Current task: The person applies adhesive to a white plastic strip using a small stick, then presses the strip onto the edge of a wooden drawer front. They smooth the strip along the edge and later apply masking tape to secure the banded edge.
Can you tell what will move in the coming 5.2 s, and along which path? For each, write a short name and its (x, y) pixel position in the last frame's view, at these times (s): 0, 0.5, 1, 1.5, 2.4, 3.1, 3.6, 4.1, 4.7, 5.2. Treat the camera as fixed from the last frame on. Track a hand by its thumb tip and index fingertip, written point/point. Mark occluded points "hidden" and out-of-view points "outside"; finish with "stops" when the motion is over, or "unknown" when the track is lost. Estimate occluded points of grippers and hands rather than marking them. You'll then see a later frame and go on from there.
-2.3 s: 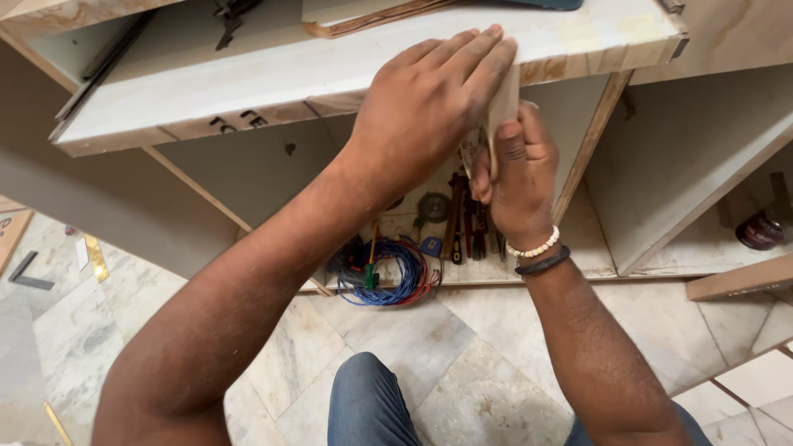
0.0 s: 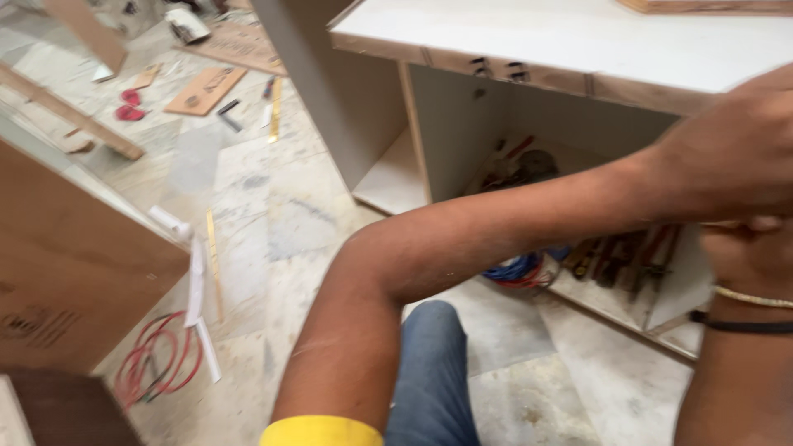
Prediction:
roll of masking tape: hidden (683, 216) (722, 222) (705, 233) (683, 224) (622, 237) (588, 244) (575, 250) (610, 227) (621, 224)
right hand: (773, 148)/(742, 167) (735, 214)/(719, 205) (666, 236)/(742, 182) (716, 236)/(728, 187) (751, 215)/(715, 201) (725, 215)/(723, 190) (670, 199)/(651, 213) (642, 211)/(618, 224) (652, 200)/(628, 204) (604, 221)/(622, 189)

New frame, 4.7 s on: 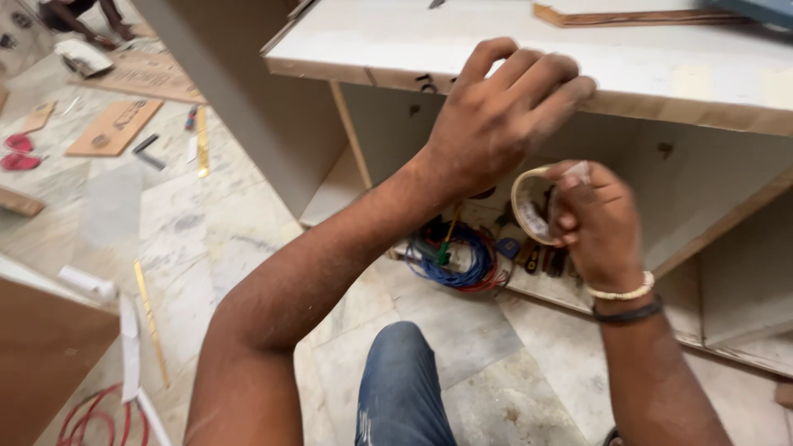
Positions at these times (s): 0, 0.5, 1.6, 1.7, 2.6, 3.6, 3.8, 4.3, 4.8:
roll of masking tape: (540, 206) (547, 202) (543, 175) (542, 172) (540, 153) (483, 200) (513, 218) (521, 248) (480, 214)
left hand: (561, 99)/(584, 73) (553, 107)/(574, 84) (619, 51)/(591, 51) (618, 55)/(588, 48) (540, 116)/(571, 83) (558, 97)/(577, 71) (556, 114)/(569, 91) (498, 115)/(497, 88) (455, 115)/(447, 74)
right hand: (569, 174)/(551, 181) (533, 201)/(542, 169) (575, 147)/(549, 140) (576, 138)/(552, 129) (558, 128)/(535, 134) (525, 160)/(515, 163) (546, 184)/(527, 192) (538, 221)/(534, 224) (455, 226)/(489, 173)

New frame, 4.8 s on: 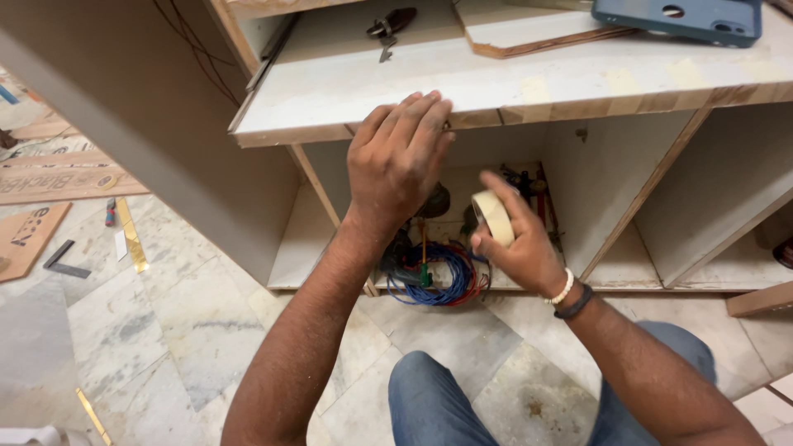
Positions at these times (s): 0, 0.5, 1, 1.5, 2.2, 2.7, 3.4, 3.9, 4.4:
roll of masking tape: (492, 219) (478, 186) (485, 168) (487, 166) (478, 138) hidden hidden (456, 188) (455, 173)
left hand: (457, 136)/(445, 101) (480, 188)/(464, 173) (503, 74)/(478, 65) (492, 107)/(489, 75) (464, 123)/(483, 70) (482, 125)/(481, 91) (480, 97)/(482, 71) (414, 123)/(423, 100) (448, 147)/(427, 107)
right hand: (474, 237)/(486, 180) (465, 211)/(473, 144) (496, 148)/(475, 161) (490, 120)/(469, 145) (483, 106)/(464, 115) (473, 134)/(460, 122) (445, 156)/(440, 174) (470, 157)/(448, 172) (447, 187)/(441, 136)

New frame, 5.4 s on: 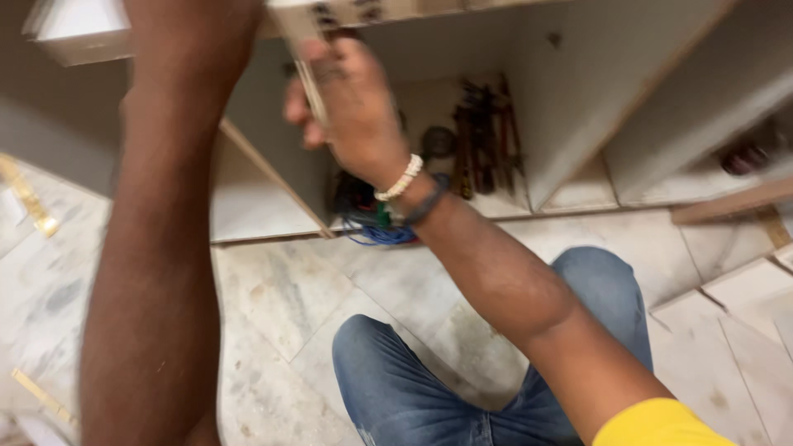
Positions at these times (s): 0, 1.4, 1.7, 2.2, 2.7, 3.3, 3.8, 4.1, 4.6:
roll of masking tape: (312, 94) (343, 184) (382, 188) (355, 203) (339, 196) (248, 145) (181, 92) (192, 77) (217, 68)
left hand: (356, 5)/outside (316, 46)/outside (328, 53)/(301, 15) (240, 29)/outside (163, 43)/(116, 10) (253, 150)/(232, 141) outside outside (144, 15)/outside
right hand: (321, 53)/(303, 65) (356, 179)/(332, 161) (390, 158)/(377, 167) (370, 168)/(352, 183) (342, 167)/(329, 179) (262, 191)/(225, 80) (152, 56)/(151, 32) (168, 49)/(164, 42) (204, 32)/(197, 48)

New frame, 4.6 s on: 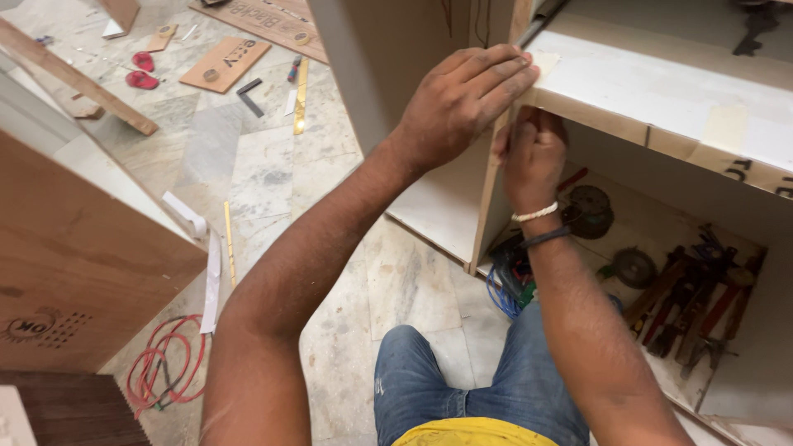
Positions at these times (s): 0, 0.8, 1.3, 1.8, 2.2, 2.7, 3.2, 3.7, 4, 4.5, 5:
roll of masking tape: (511, 134) (514, 137) (488, 149) (500, 198) (500, 209) (502, 206) (526, 200) (533, 163) (539, 171) (554, 162) (552, 159)
left hand: (510, 89)/(531, 64) (539, 103)/(546, 58) (537, 83)/(545, 39) (520, 86)/(530, 55) (521, 64)/(529, 47) (502, 75)/(505, 42) (559, 174)/(546, 162) (610, 53)/(578, 27) (557, 118)/(583, 86) (560, 116)/(591, 87) (575, 133)/(584, 84)
right hand: (525, 110)/(508, 115) (540, 104)/(519, 92) (522, 110)/(519, 120) (528, 170)/(503, 163) (521, 182)/(499, 176) (511, 187)/(501, 167) (516, 201)/(546, 146) (565, 131)/(543, 143) (566, 142)/(538, 149) (573, 132)/(550, 140) (571, 125)/(545, 138)

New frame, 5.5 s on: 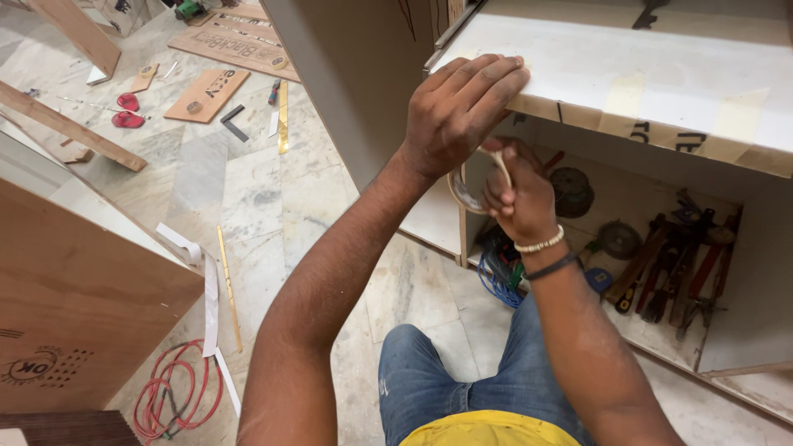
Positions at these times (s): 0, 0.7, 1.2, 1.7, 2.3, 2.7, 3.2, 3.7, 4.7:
roll of masking tape: (477, 180) (515, 197) (515, 194) (533, 178) (527, 171) (524, 173) (551, 164) (542, 155) (571, 249)
left hand: (517, 93)/(521, 67) (519, 99)/(503, 79) (495, 90)/(498, 70) (549, 181)/(537, 167) (584, 59)/(545, 27) (541, 120)/(565, 78) (555, 123)/(580, 76) (575, 125)/(573, 71) (545, 106)/(534, 83)
right hand: (515, 148)/(488, 149) (515, 194)/(510, 156) (508, 201)/(515, 149) (515, 210)/(562, 132) (555, 147)/(528, 132) (555, 160)/(529, 146) (574, 132)/(552, 136) (567, 126)/(541, 137) (596, 238)/(575, 232)

